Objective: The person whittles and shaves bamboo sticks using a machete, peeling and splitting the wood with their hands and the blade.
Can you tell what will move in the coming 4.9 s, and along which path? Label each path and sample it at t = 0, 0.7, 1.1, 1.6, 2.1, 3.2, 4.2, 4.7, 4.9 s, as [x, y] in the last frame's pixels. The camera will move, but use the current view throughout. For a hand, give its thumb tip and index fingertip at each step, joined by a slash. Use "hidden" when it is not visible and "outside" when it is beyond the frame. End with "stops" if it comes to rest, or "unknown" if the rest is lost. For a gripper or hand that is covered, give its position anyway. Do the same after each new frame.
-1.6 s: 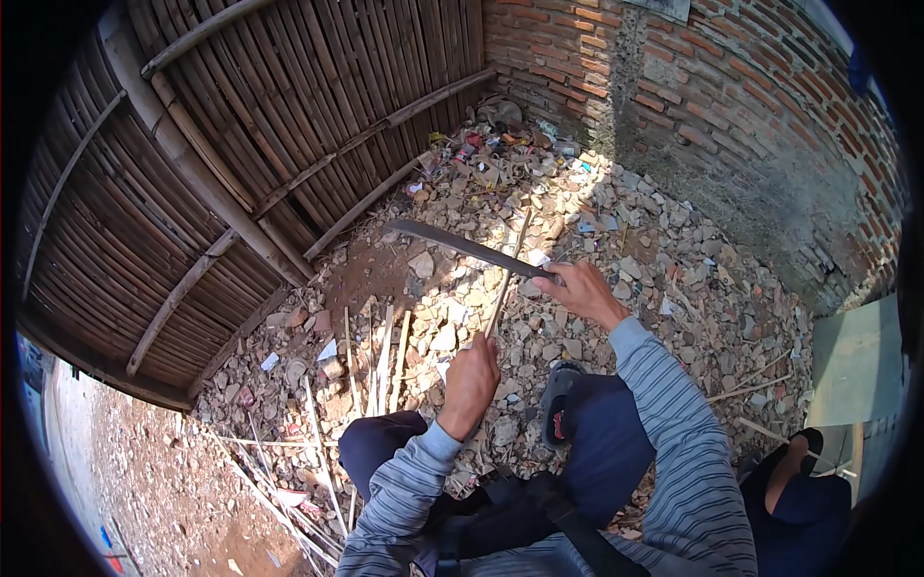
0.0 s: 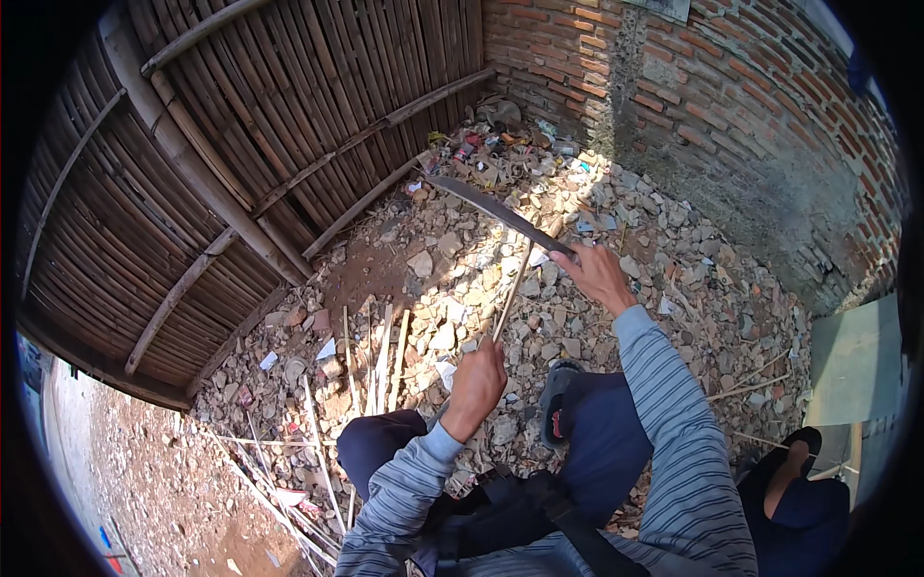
machete: [507, 216] [535, 207] [498, 227] [464, 281] [445, 298] [447, 295] [486, 256] [468, 264] [453, 293]
thin bamboo strip: [507, 307] [516, 312] [512, 313] [504, 316] [494, 322] [488, 320] [499, 311] [497, 308] [494, 315]
left hand: [501, 347]/[490, 353] [504, 351]/[496, 359] [499, 335]/[521, 355] [505, 338]/[506, 352] [504, 338]/[500, 347] [500, 354]/[484, 353] [515, 351]/[490, 357] [496, 332]/[491, 350] [496, 332]/[488, 350]
right hand: [553, 255]/[568, 255] [570, 251]/[582, 256] [549, 269]/[564, 271] [523, 305]/[546, 300] [512, 320]/[530, 307] [514, 314]/[533, 302] [543, 283]/[558, 276] [528, 297]/[545, 289] [519, 310]/[540, 296]

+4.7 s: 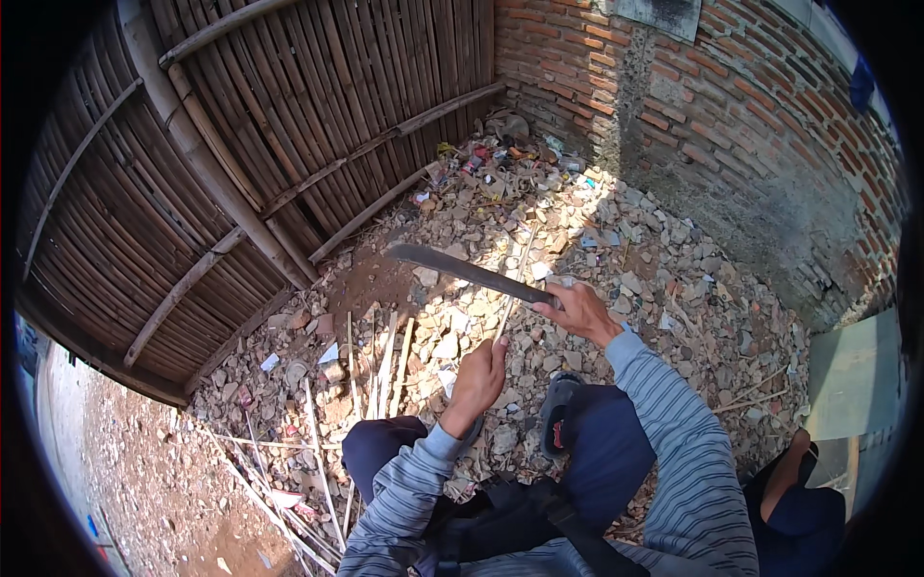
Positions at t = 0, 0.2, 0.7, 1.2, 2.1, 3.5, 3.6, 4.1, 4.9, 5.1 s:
machete: [476, 274] [461, 301] [469, 306] [492, 264] [552, 281] [455, 309] [457, 311] [462, 298] [470, 293] [474, 275]
right hand: [534, 308]/[550, 300] [525, 320]/[545, 308] [533, 323]/[552, 309] [546, 297]/[565, 295] [577, 305]/[599, 316] [520, 334]/[533, 318] [521, 333]/[533, 317] [525, 327]/[538, 313] [528, 314]/[543, 305] [529, 305]/[546, 303]

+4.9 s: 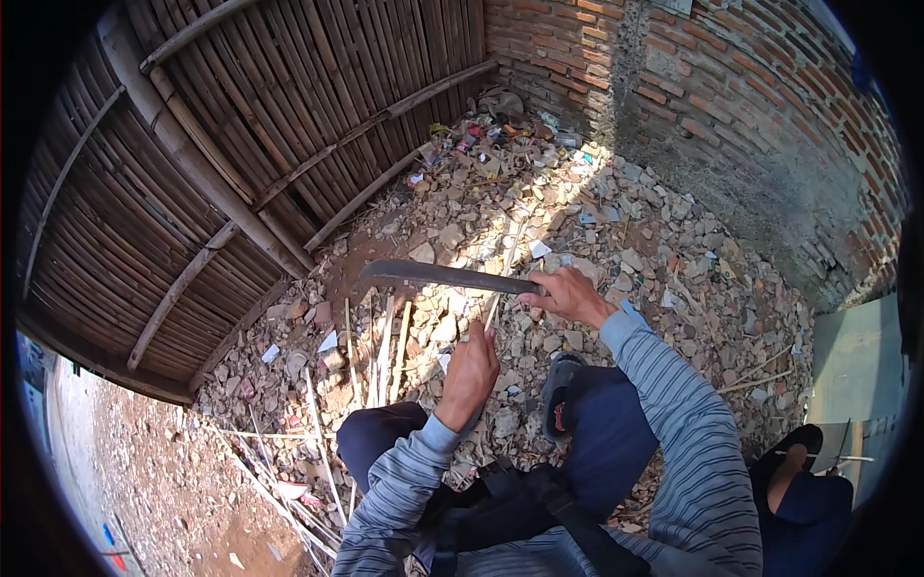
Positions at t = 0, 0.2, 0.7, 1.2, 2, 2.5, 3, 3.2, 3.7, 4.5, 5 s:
machete: [459, 277] [463, 258] [483, 238] [480, 242] [498, 223] [571, 266] [563, 264] [558, 212] [584, 211] [575, 208] [573, 206]
thin bamboo strip: [491, 312] [488, 310] [495, 309] [493, 306] [498, 307] [491, 296] [492, 298] [501, 297] [529, 315] stops
left hand: [490, 335]/[480, 338] [488, 337]/[477, 341] [494, 336]/[481, 340] [493, 337]/[479, 342] [496, 342]/[483, 346] [491, 332]/[475, 332] [492, 337]/[475, 330] [500, 336]/[484, 329] [521, 355]/[506, 344] stops
right hand: [520, 296]/[536, 287] [520, 288]/[538, 285] [532, 276]/[545, 274] [535, 277]/[548, 273] [548, 257]/[561, 256] [588, 283]/[602, 299] [570, 283]/[581, 293] [574, 252]/[573, 268] [568, 246]/[567, 240] [563, 256]/[563, 245] [562, 256]/[562, 245]

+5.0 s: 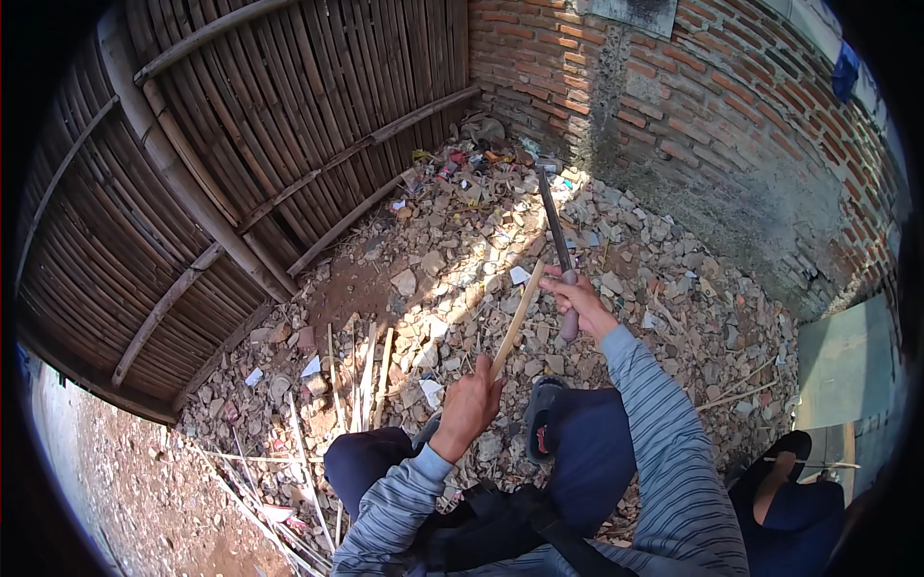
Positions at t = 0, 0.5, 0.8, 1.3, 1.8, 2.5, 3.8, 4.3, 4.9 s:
machete: [556, 234] [560, 235] [564, 240] [545, 235] [549, 227] [506, 237] [416, 309] [419, 306] [472, 295]
thin bamboo strip: [508, 340] [511, 342] [510, 343] [472, 320] [265, 227] [396, 316] [405, 309] [406, 308] [429, 326]
left hand: [503, 381]/[486, 368] [507, 378]/[491, 369] [505, 379]/[491, 370] [468, 358]/[454, 352] [293, 215]/[289, 221] [403, 311]/[405, 305] [437, 354]/[434, 338] [439, 356]/[436, 338] [443, 348]/[430, 337]
right hand: [545, 283]/[545, 272] [547, 283]/[546, 269] [548, 283]/[548, 270] [541, 291]/[537, 275] [556, 264]/[540, 271] [533, 300]/[526, 292] [477, 388]/[442, 383] [475, 375]/[436, 377] [487, 374]/[466, 352]

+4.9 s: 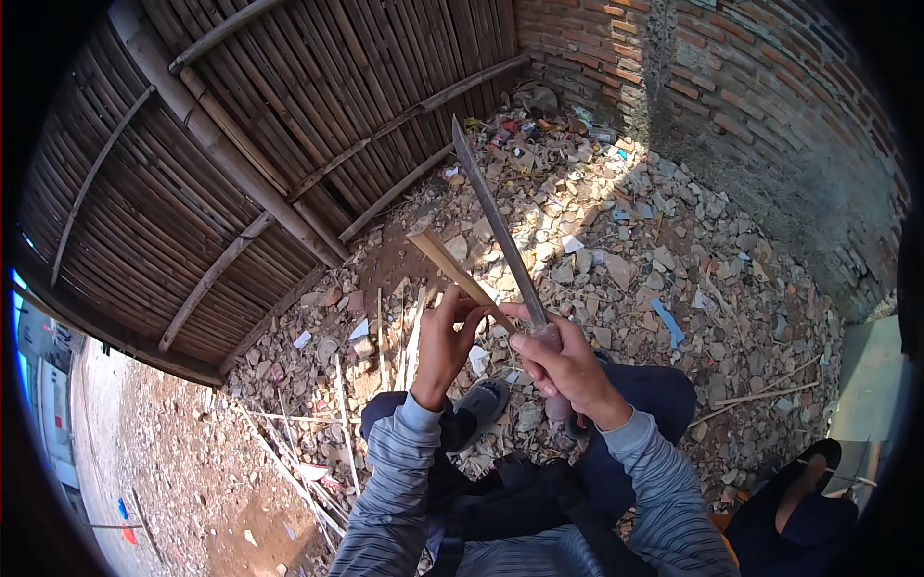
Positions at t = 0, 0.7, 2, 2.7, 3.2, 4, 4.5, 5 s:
machete: [510, 252] [535, 238] [544, 249] [468, 323] [465, 320] [443, 315] [450, 324] [451, 324]
thin bamboo strip: [469, 286] [512, 328] [480, 344] [499, 348] [512, 347] [502, 350] [495, 353] [485, 352]
left hand: [482, 308]/[470, 297] [510, 349]/[511, 336] [420, 279]/[430, 261] [438, 317]/[445, 326] [449, 328]/[456, 337] [433, 337]/[441, 344] [419, 345]/[435, 349] [410, 340]/[420, 350]
right hand: [520, 334]/[503, 312] [519, 339]/[522, 290] [545, 358]/[537, 322] [522, 403]/[505, 406] [527, 376]/[510, 414] [496, 376]/[497, 405] [501, 397]/[501, 385] [507, 407]/[493, 391]

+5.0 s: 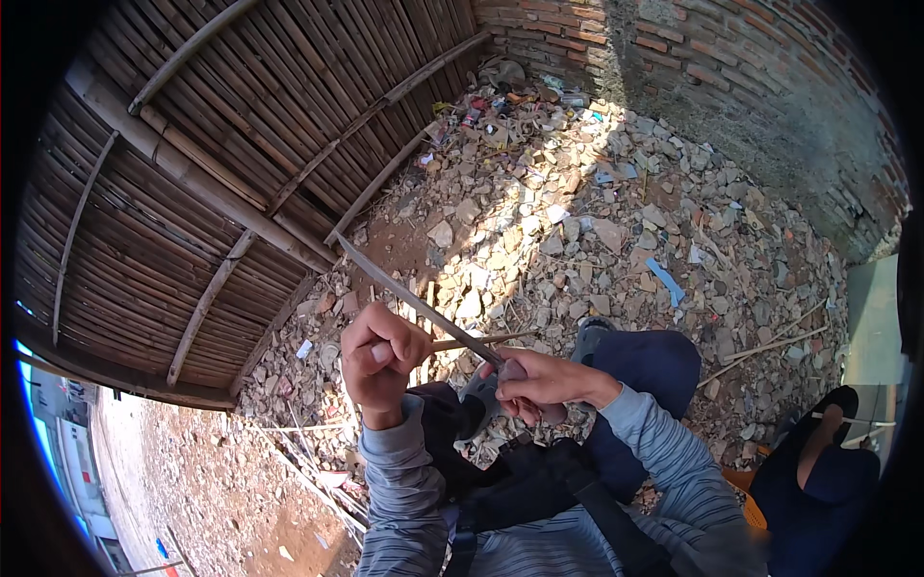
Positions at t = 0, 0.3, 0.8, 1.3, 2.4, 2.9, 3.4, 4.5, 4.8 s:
machete: [433, 314] [435, 318] [428, 312] [421, 315] [470, 318] [479, 317] [489, 316] [578, 169] [581, 151]
thin bamboo strip: [459, 343] [458, 346] [463, 346] [461, 352] [455, 354] [458, 355] [460, 361] [517, 269] [529, 232]
left hand: [379, 341]/[393, 349] [383, 354]/[404, 357] [389, 360]/[410, 366] [387, 368]/[411, 380] [367, 363]/[393, 376] [371, 366]/[395, 378] [379, 374]/[400, 385] [428, 527]/[446, 432] [478, 335]/[459, 296]
right hand: [502, 393]/[486, 377] [500, 396]/[500, 395] [492, 393]/[492, 386] [490, 390]/[495, 388] [507, 381]/[512, 382] [508, 376]/[511, 379] [516, 370]/[520, 378] [541, 224]/[565, 226] [544, 218]/[568, 220]

